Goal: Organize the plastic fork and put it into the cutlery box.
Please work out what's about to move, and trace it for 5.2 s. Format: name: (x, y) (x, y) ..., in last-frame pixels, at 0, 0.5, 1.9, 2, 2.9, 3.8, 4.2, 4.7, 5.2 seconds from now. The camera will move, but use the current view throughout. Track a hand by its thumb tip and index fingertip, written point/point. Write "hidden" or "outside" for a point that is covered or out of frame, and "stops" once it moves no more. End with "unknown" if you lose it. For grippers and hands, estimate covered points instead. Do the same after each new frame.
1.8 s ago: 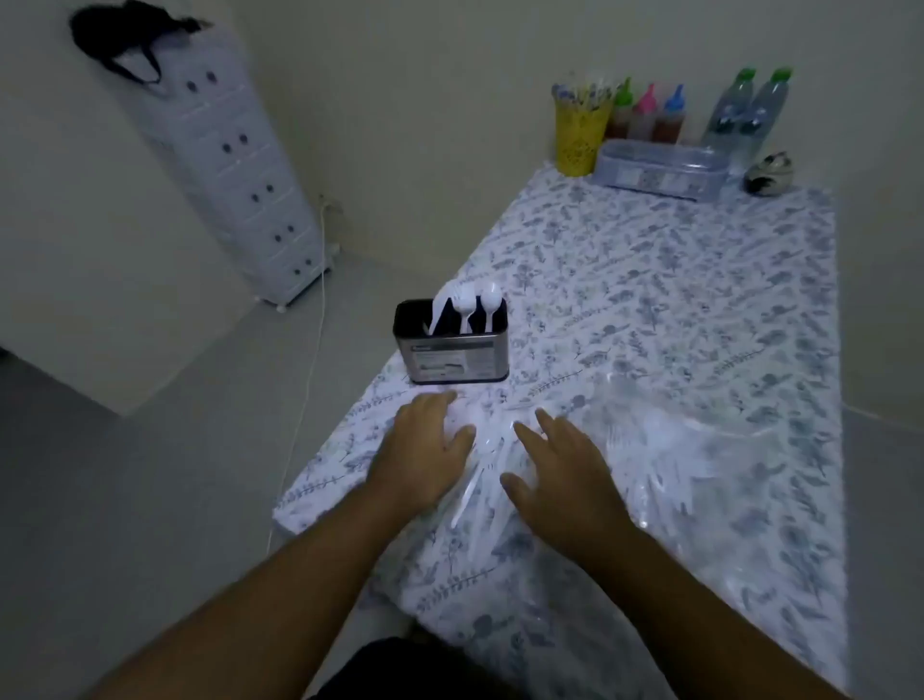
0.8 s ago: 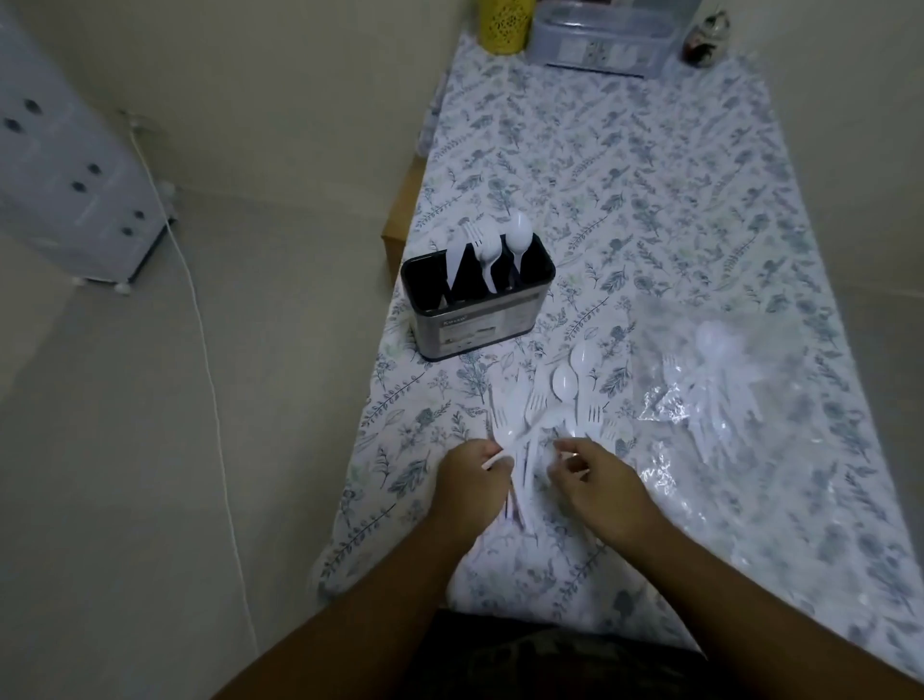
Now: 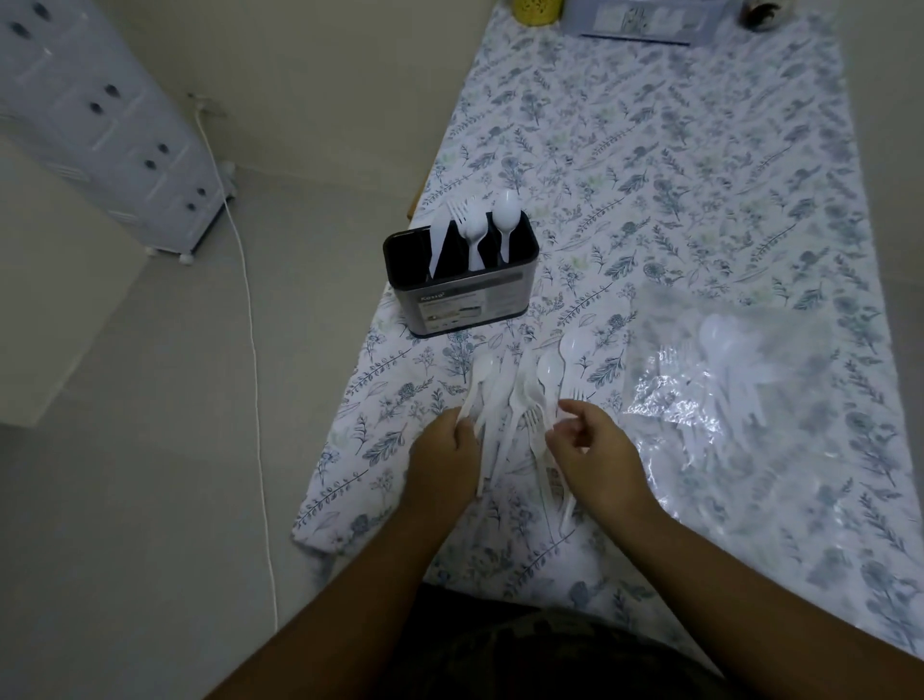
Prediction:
bunch of white plastic knives: (492, 419) (491, 404) (492, 450) (511, 444) (572, 446) (596, 461) (602, 465) (602, 469) (656, 471)
white plastic spoon: (475, 382) (461, 377) hidden hidden (433, 390) (446, 415) stops
left hand: (468, 416)/(470, 411) (508, 436)/(464, 399) (503, 443)/(489, 428) (519, 461)/(510, 444) (476, 426)/(457, 427) (517, 421)/(496, 416) (485, 439)/(481, 427) (510, 442)/(506, 456) (562, 497)/(575, 442)
right hand: (555, 430)/(556, 407) (546, 454)/(537, 431) (499, 434)/(495, 447) (496, 432)/(502, 456) (549, 448)/(541, 452) (582, 466)/(567, 454) (588, 461)/(569, 451) (581, 458)/(569, 451) (633, 463)/(638, 452)

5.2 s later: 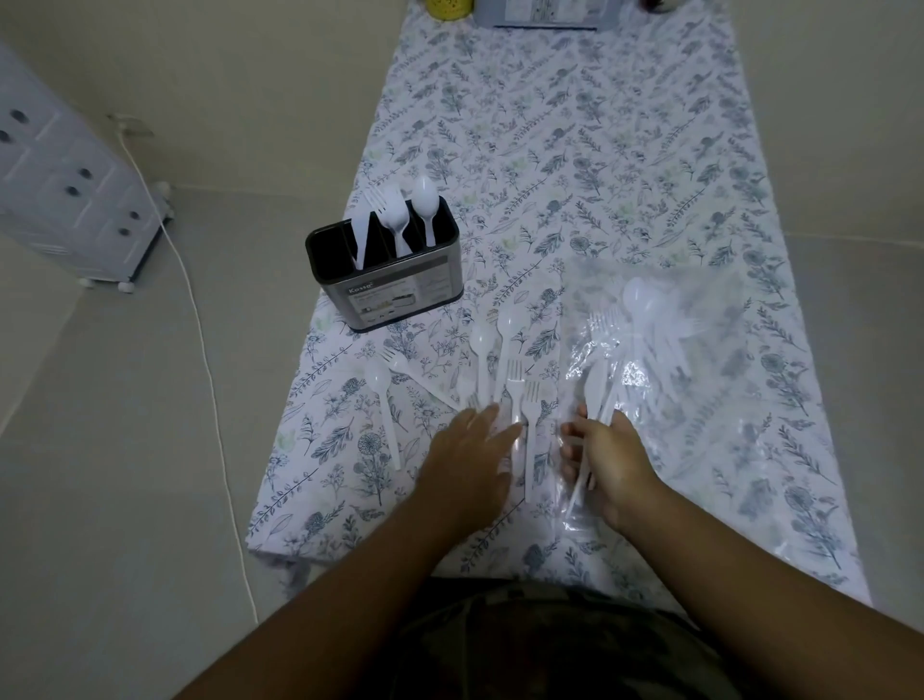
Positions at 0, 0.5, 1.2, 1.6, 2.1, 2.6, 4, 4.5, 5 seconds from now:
bunch of white plastic knives: (593, 430) (548, 429) (513, 413) (565, 412) (556, 406) (499, 420) (384, 241) (357, 216) (354, 231)
white plastic spoon: (385, 408) (385, 408) (385, 408) (375, 387) (398, 401) stops
left hand: (508, 468)/(516, 414) (470, 456)/(430, 401) (456, 420)/(503, 424) (470, 432)/(436, 383) (497, 439)/(465, 398) (491, 428)/(508, 419) (375, 258)/(372, 241) (348, 227)/(349, 217) (340, 254)/(341, 253)
right hand: (571, 426)/(574, 415) (524, 425)/(519, 416) (489, 415)/(485, 395) (547, 434)/(537, 422) (554, 420)/(536, 429) (501, 424)/(474, 439) (382, 266)/(375, 265) (369, 230)/(377, 251) (386, 241)/(384, 245)

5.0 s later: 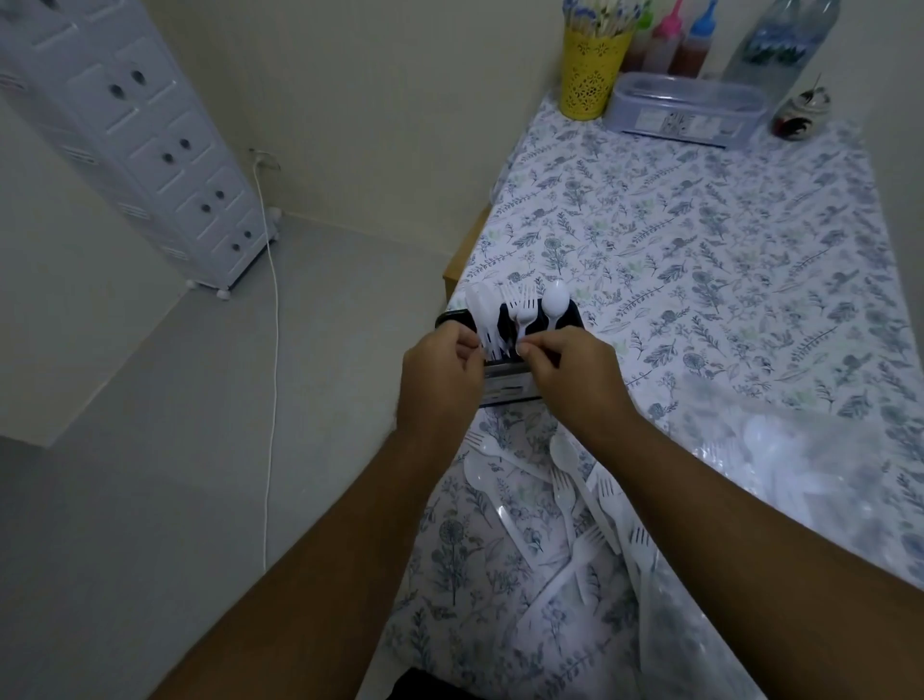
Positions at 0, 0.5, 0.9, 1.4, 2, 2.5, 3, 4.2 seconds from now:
bunch of white plastic forks: (599, 534) (599, 534) (599, 534) (537, 465) (668, 586) (670, 609) (718, 622) (721, 629)
white plastic spoon: (498, 508) (498, 509) (493, 527) (490, 510) (515, 541) stops
white plastic fork: (505, 456) (505, 456) (500, 460) (525, 433) (650, 571) hidden hidden hidden
left hand: (476, 347)/(478, 346) (500, 503)/(476, 500) (482, 529)/(475, 528) (517, 542)/(515, 547) (567, 498)/(554, 511) (637, 535)/(651, 541) (615, 591)/(603, 611) (675, 569)/(667, 579)
right hand: (525, 343)/(518, 344) (537, 575)/(527, 572) (521, 484)/(515, 466) (545, 443)/(537, 423) (638, 547)/(639, 553) (637, 537)/(616, 540) (671, 582)/(673, 592) (674, 564)/(658, 576)

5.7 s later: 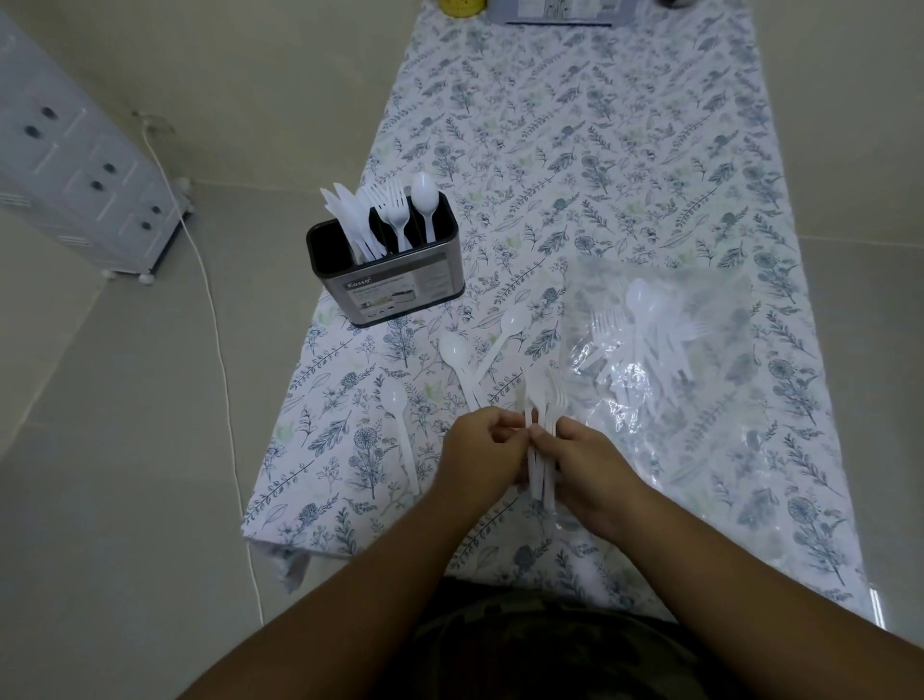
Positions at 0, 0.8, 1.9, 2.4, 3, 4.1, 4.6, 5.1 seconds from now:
bunch of white plastic forks: (541, 436) (545, 434) (529, 424) (508, 417) (479, 366) (405, 226) (387, 217) (392, 216)
left hand: (525, 429)/(523, 422) (535, 431)/(525, 417) (524, 428)/(511, 410) (498, 415)/(496, 394) (456, 359)/(454, 337) (342, 200)/(353, 192) (333, 239)/(339, 232) (387, 408)/(389, 400)
right hand: (531, 432)/(523, 441) (529, 442)/(522, 436) (530, 409)/(499, 419) (513, 405)/(497, 410) (474, 359)/(459, 356) (415, 210)/(416, 218) (417, 342)/(418, 344) (407, 404)/(407, 386)

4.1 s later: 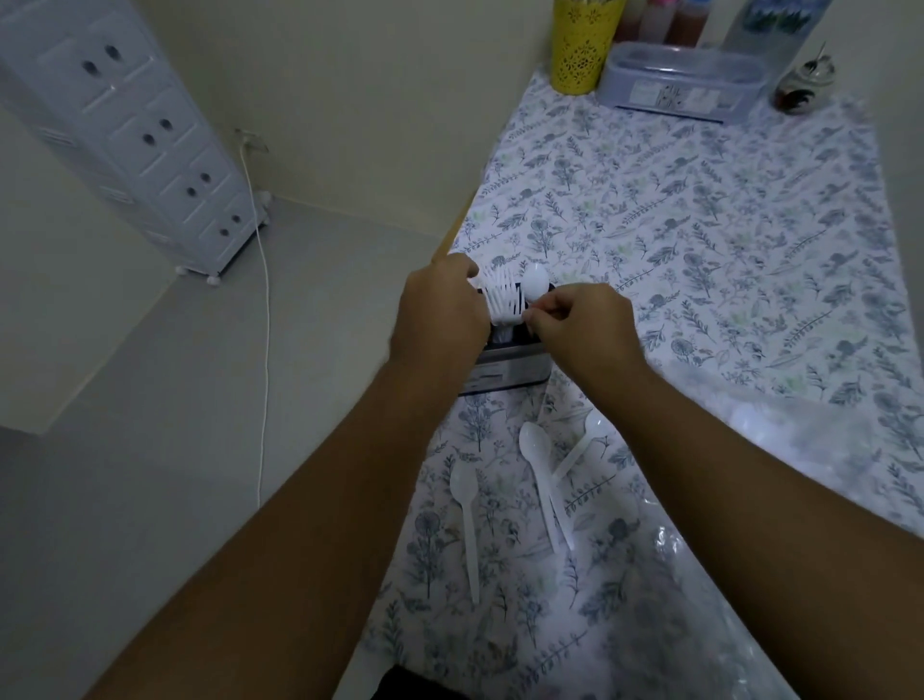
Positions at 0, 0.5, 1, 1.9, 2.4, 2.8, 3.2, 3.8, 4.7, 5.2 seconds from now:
white plastic spoon: (469, 524) (469, 524) (478, 524) (581, 507) (642, 515) (639, 499) (618, 482) (600, 488) (583, 253) (546, 284)
white plastic spoon: (544, 476) (544, 476) (544, 476) (588, 511) (649, 519) (647, 503) (626, 489) (609, 498) (594, 253) (551, 279)
white plastic spoon: (583, 442) (583, 442) (583, 442) (583, 442) (593, 436) (612, 473) (607, 474) (600, 488) (583, 253) (547, 283)
left hand: (464, 291)/(475, 283) (459, 340)/(466, 334) (458, 498)/(461, 490) (559, 446)/(552, 442) (580, 470)/(574, 455) (606, 510)/(605, 455) (617, 500)/(615, 464) (611, 484)/(607, 487) (590, 238)/(585, 218) (537, 259)/(526, 286)
right hand: (531, 307)/(530, 314) (508, 442)/(508, 443) (480, 498)/(480, 475) (574, 469)/(578, 458) (643, 485)/(619, 476) (643, 477)/(627, 456) (620, 465)/(611, 442) (602, 491)/(605, 453) (595, 257)/(597, 231) (559, 288)/(555, 271)

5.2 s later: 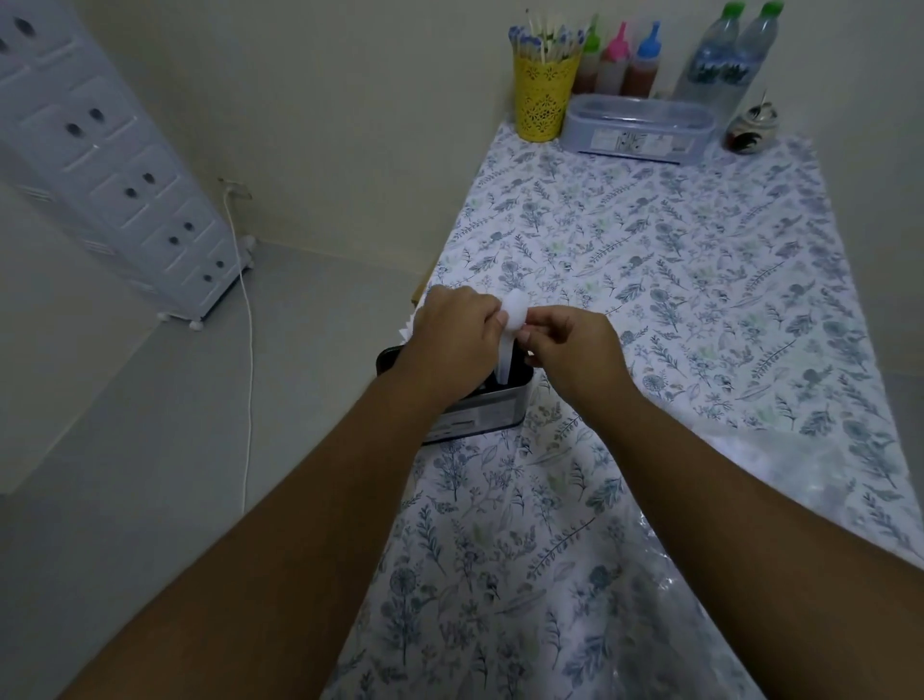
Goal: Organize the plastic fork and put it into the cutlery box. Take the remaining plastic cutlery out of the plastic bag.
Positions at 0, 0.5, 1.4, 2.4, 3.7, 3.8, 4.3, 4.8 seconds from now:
clear plastic bag of cutlery: (744, 498) (744, 498) (744, 498) (722, 564) (720, 629) (683, 652) (625, 616) (643, 610)
left hand: (497, 310)/(488, 336) (440, 397)/(445, 414) (621, 655)/(658, 613) outside/(630, 665) (588, 652)/(591, 680) (562, 613)/(590, 653) (503, 569)/(490, 552) (613, 632)/(603, 573)
right hand: (523, 336)/(518, 319) (527, 387)/(523, 384) outside (665, 654)/(671, 676) outside/(641, 693) outside/(598, 676) (751, 639)/(758, 584) (779, 619)/(777, 594)

